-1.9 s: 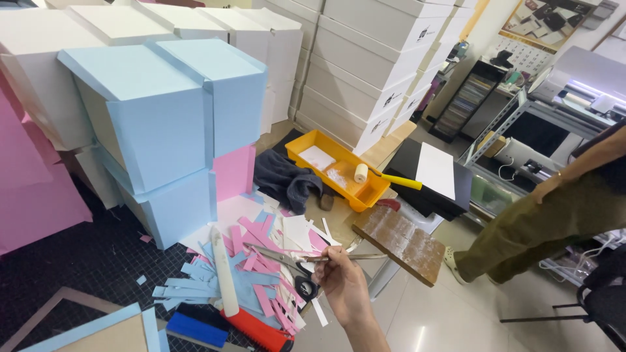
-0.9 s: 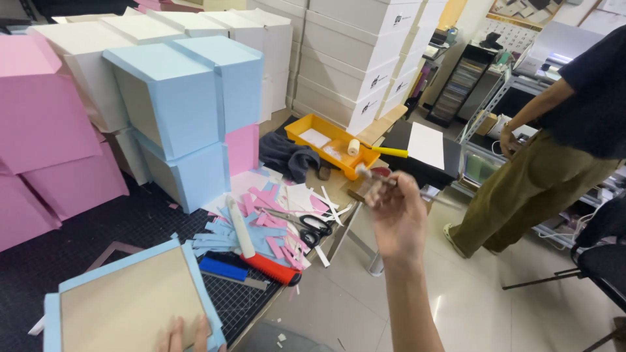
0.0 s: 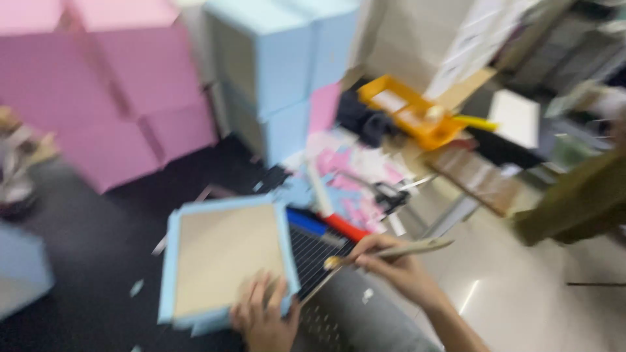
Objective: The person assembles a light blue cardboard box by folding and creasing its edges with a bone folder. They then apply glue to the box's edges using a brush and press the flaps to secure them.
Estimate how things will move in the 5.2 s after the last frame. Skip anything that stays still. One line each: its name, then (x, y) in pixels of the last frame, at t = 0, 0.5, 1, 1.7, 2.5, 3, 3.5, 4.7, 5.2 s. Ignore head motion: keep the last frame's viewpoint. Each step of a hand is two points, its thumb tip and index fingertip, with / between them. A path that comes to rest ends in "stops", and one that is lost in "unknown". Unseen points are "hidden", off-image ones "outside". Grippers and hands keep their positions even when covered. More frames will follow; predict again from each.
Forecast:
wooden-handled glue brush: (389, 252) (337, 265) (320, 249) (313, 209) (315, 185) (316, 220) (339, 240) (325, 282) (323, 265)
left hand: (294, 295)/(282, 281) (288, 306)/(262, 291) (287, 307)/(262, 290) (292, 305)/(263, 293) (292, 302)/(266, 295) (291, 307)/(261, 297) (291, 302)/(261, 297) (297, 302)/(263, 292) (296, 303)/(264, 294)
right hand: (359, 260)/(353, 258) (308, 279)/(303, 280) (292, 262)/(292, 264) (289, 215)/(287, 221) (296, 197)/(299, 203) (289, 231)/(291, 241) (321, 241)/(319, 243) (293, 295)/(301, 297) (292, 282)/(297, 285)

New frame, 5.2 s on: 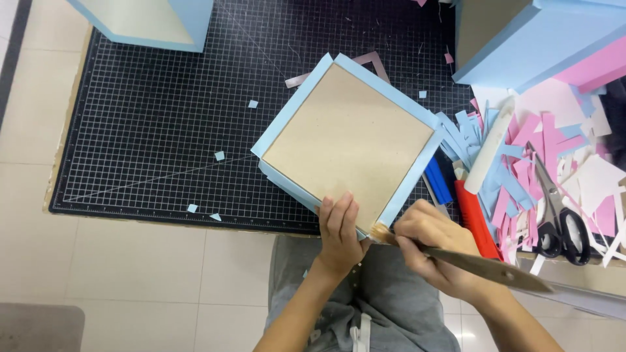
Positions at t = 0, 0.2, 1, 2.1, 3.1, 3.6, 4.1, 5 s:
wooden-handled glue brush: (452, 257) (469, 260) (485, 223) (464, 246) (505, 159) (508, 140) outside outside
square cardboard panel with light blue paper flaps: (347, 147) (348, 146) (344, 149) (335, 150) (322, 153) (313, 152) (310, 138) (310, 138)
dark gray towel: (620, 103) (620, 103) (620, 103) (620, 103) (620, 103) (620, 103) (620, 103) outside
left hand: (374, 241)/(354, 206) (376, 239)/(354, 205) (374, 248)/(353, 207) (379, 279)/(358, 222) (424, 220)/(419, 180) (437, 212)/(434, 167) (514, 236)/(519, 177) outside
right hand: (399, 237)/(401, 244) (417, 239)/(409, 240) (434, 200)/(424, 203) (425, 219)/(417, 233) (477, 150)/(472, 150) (487, 134)/(474, 157) outside outside

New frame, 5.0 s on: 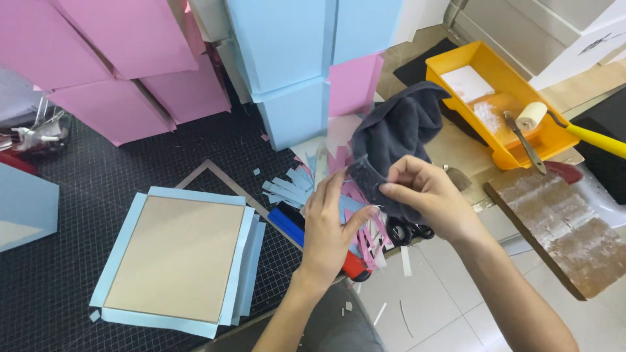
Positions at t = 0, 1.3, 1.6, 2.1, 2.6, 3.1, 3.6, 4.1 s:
dark gray towel: (396, 142) (396, 150) (389, 152) (388, 150) (387, 147) (402, 144) stops
left hand: (378, 208)/(345, 168) (347, 223)/(369, 184) (340, 190)/(341, 168) (325, 161)/(346, 175) (360, 191)/(335, 158) (363, 181)/(367, 179) (383, 180)/(391, 174) (388, 182)/(382, 159)
right hand: (385, 191)/(389, 183) (390, 205)/(404, 192) (390, 201)/(413, 188) (384, 189)/(402, 190) (373, 180)/(388, 189) (406, 177)/(394, 168) (392, 194)/(399, 189) (388, 194)/(391, 196)

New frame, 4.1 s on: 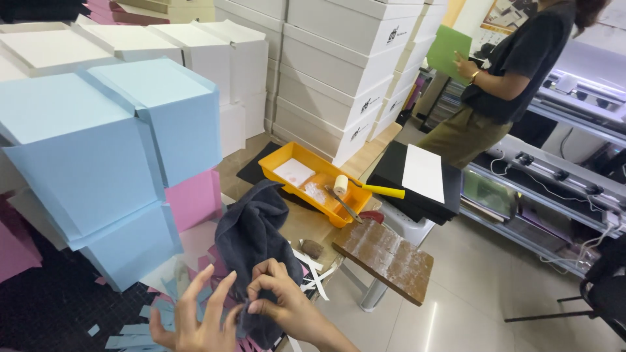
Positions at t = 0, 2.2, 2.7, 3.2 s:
wooden-handled glue brush: (342, 203) (341, 189) (337, 177) hidden
dark gray towel: (254, 249) (268, 245) stops
right hand: (245, 305)/(251, 304) (340, 195)/(340, 190) (325, 185)/(328, 187) unknown

